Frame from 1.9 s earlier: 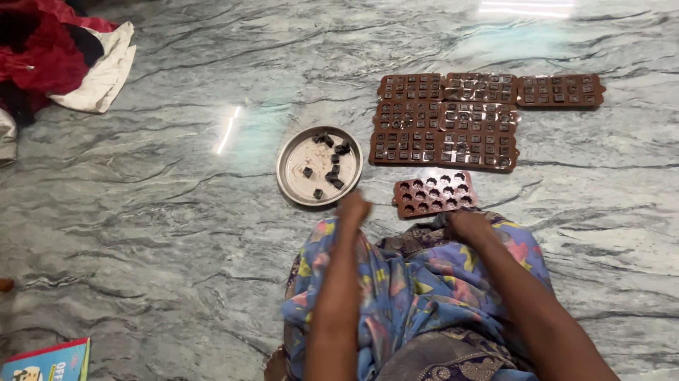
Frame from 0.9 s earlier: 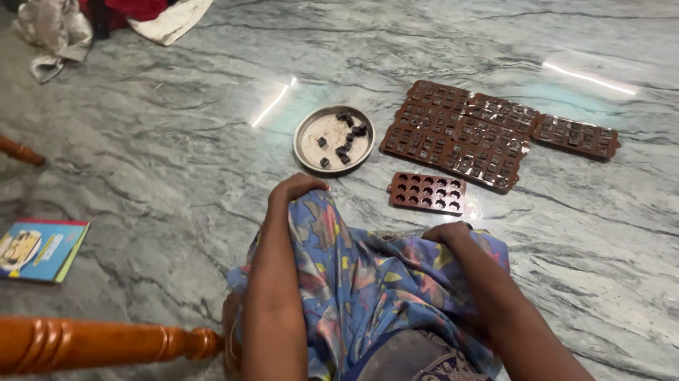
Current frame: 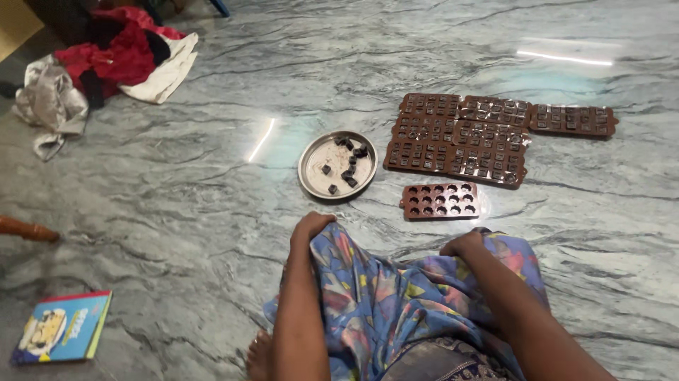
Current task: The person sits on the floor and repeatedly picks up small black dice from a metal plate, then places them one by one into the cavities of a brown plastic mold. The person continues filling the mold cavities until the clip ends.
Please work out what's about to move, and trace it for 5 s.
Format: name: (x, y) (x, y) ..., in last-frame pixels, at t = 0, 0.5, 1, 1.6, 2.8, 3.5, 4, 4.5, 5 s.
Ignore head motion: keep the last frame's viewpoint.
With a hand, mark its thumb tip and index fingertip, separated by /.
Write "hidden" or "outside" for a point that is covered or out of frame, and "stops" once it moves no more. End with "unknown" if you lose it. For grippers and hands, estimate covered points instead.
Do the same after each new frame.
small black cube: (332, 189) (332, 189) (332, 189) (335, 195) (414, 211) (431, 202) (407, 195) stops
left hand: (335, 218)/(325, 223) (332, 220)/(333, 221) (327, 194)/(326, 189) (341, 199)/(342, 197) (410, 210)/(408, 191) (361, 298)/(376, 283) (370, 254)/(382, 237) (397, 253)/(406, 236) (403, 229)/(401, 229)
right hand: (447, 258)/(451, 251) (443, 261)/(447, 258) (438, 257)/(443, 257) (437, 257)/(442, 258) (421, 216)/(422, 219) (430, 209)/(436, 199) (410, 206)/(410, 196) (405, 203)/(404, 198) (403, 204)/(403, 196)

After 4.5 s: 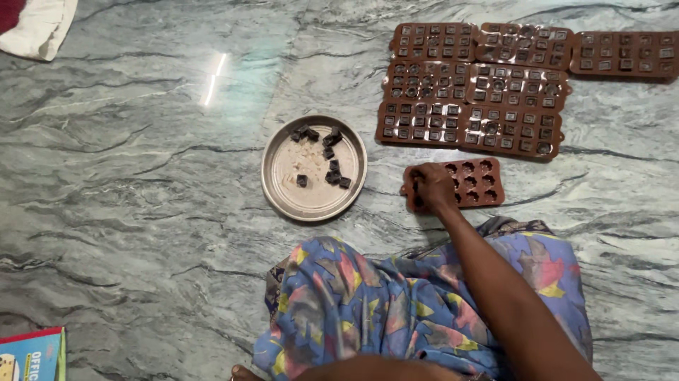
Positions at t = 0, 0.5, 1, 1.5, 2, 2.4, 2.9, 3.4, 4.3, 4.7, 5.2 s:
small black cube: (417, 175) (415, 173) (413, 170) (412, 170) (412, 171) (412, 171) (425, 163) (437, 154) (419, 179) (414, 184) (410, 185)
left hand: (434, 312)/(443, 282) (413, 201)/(409, 198) (410, 196)/(409, 201) (404, 193)/(401, 196) (405, 196)/(407, 195) (401, 198)/(404, 196) (405, 197)/(403, 198) (406, 200)/(401, 200) (409, 202)/(404, 200) (406, 202)/(406, 199) (406, 189)/(405, 196)
right hand: (417, 178)/(415, 172) (414, 178)/(414, 168) (411, 176)/(414, 160) (415, 174)/(411, 167) (414, 173)/(411, 164) (415, 177)/(409, 167) (405, 182)/(406, 160) (442, 153)/(438, 149) (419, 180)/(419, 176) (416, 193)/(411, 177) (416, 191)/(410, 184)

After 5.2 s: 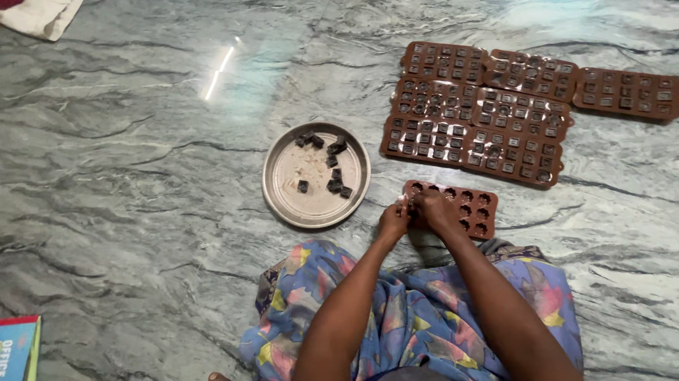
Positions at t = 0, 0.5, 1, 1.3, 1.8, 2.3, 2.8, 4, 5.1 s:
left hand: (408, 204)/(406, 211) (411, 207)/(410, 211) (410, 205)/(404, 207) (412, 205)/(408, 209) (409, 206)/(408, 203) (407, 207)/(406, 203) (404, 205)/(404, 208) (413, 204)/(411, 204) (340, 188)/(330, 183)

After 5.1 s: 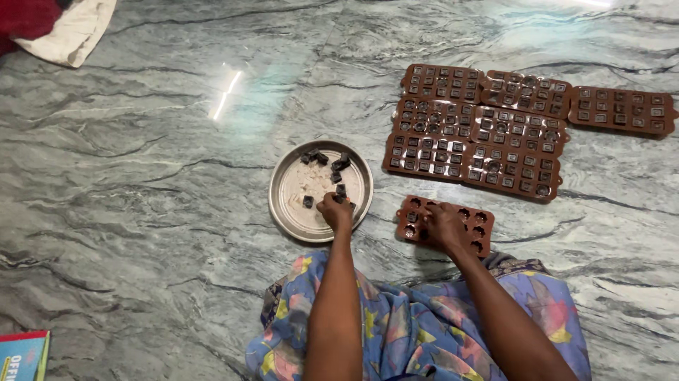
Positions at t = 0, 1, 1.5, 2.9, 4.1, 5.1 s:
small black cube: (336, 178) (336, 178) (352, 175) hidden (419, 204) (417, 207)
left hand: (345, 199)/(336, 195) (352, 182)/(341, 175) (355, 178)/(351, 172) (405, 227)/(394, 218) (408, 220)/(401, 209) (407, 220)/(403, 211)
right hand: (426, 217)/(427, 206) (434, 224)/(432, 217) (452, 212)/(455, 205) (441, 228)/(440, 221) (418, 211)/(422, 201) (414, 204)/(414, 202)

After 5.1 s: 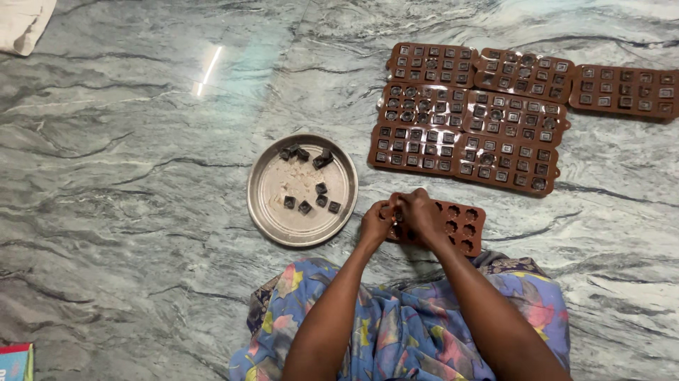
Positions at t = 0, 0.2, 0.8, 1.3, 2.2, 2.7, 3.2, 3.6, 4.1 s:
left hand: (394, 212)/(389, 202) (394, 214)/(389, 203) (394, 209)/(389, 206) (394, 208)/(389, 206) (370, 195)/(366, 186) (335, 187)/(321, 169) (332, 171)/(327, 165) (332, 175)/(325, 165) (309, 185)/(300, 175)
right hand: (400, 198)/(400, 194) (404, 200)/(404, 196) (402, 200)/(406, 198) (402, 200)/(406, 199) (436, 178)/(436, 178) (432, 195)/(433, 195) (426, 191)/(432, 187) (425, 188)/(429, 183) (434, 193)/(438, 188)

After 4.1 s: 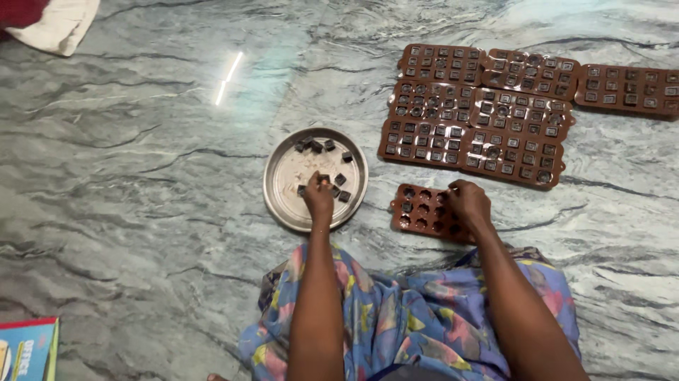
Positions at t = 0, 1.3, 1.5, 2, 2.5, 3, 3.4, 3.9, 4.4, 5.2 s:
small black cube: (344, 196) (344, 196) (344, 196) (344, 196) (344, 196) (344, 196) (359, 196) (352, 197) stops
left hand: (325, 180)/(318, 171) (325, 190)/(329, 185) (330, 197)/(331, 190) (344, 188)/(350, 168) (353, 192)/(348, 184) (350, 193)/(349, 186) (366, 193)/(365, 184) (404, 201)/(399, 191) (315, 168)/(311, 157) (323, 159)/(320, 148)
right hand: (447, 190)/(452, 186) (452, 228)/(451, 225) (450, 229)/(450, 224) (446, 228)/(445, 223) (438, 228)/(441, 222) (441, 225)/(440, 221) (441, 223)/(442, 220) (440, 233)/(439, 215) (432, 227)/(433, 220) (431, 213)/(433, 209)

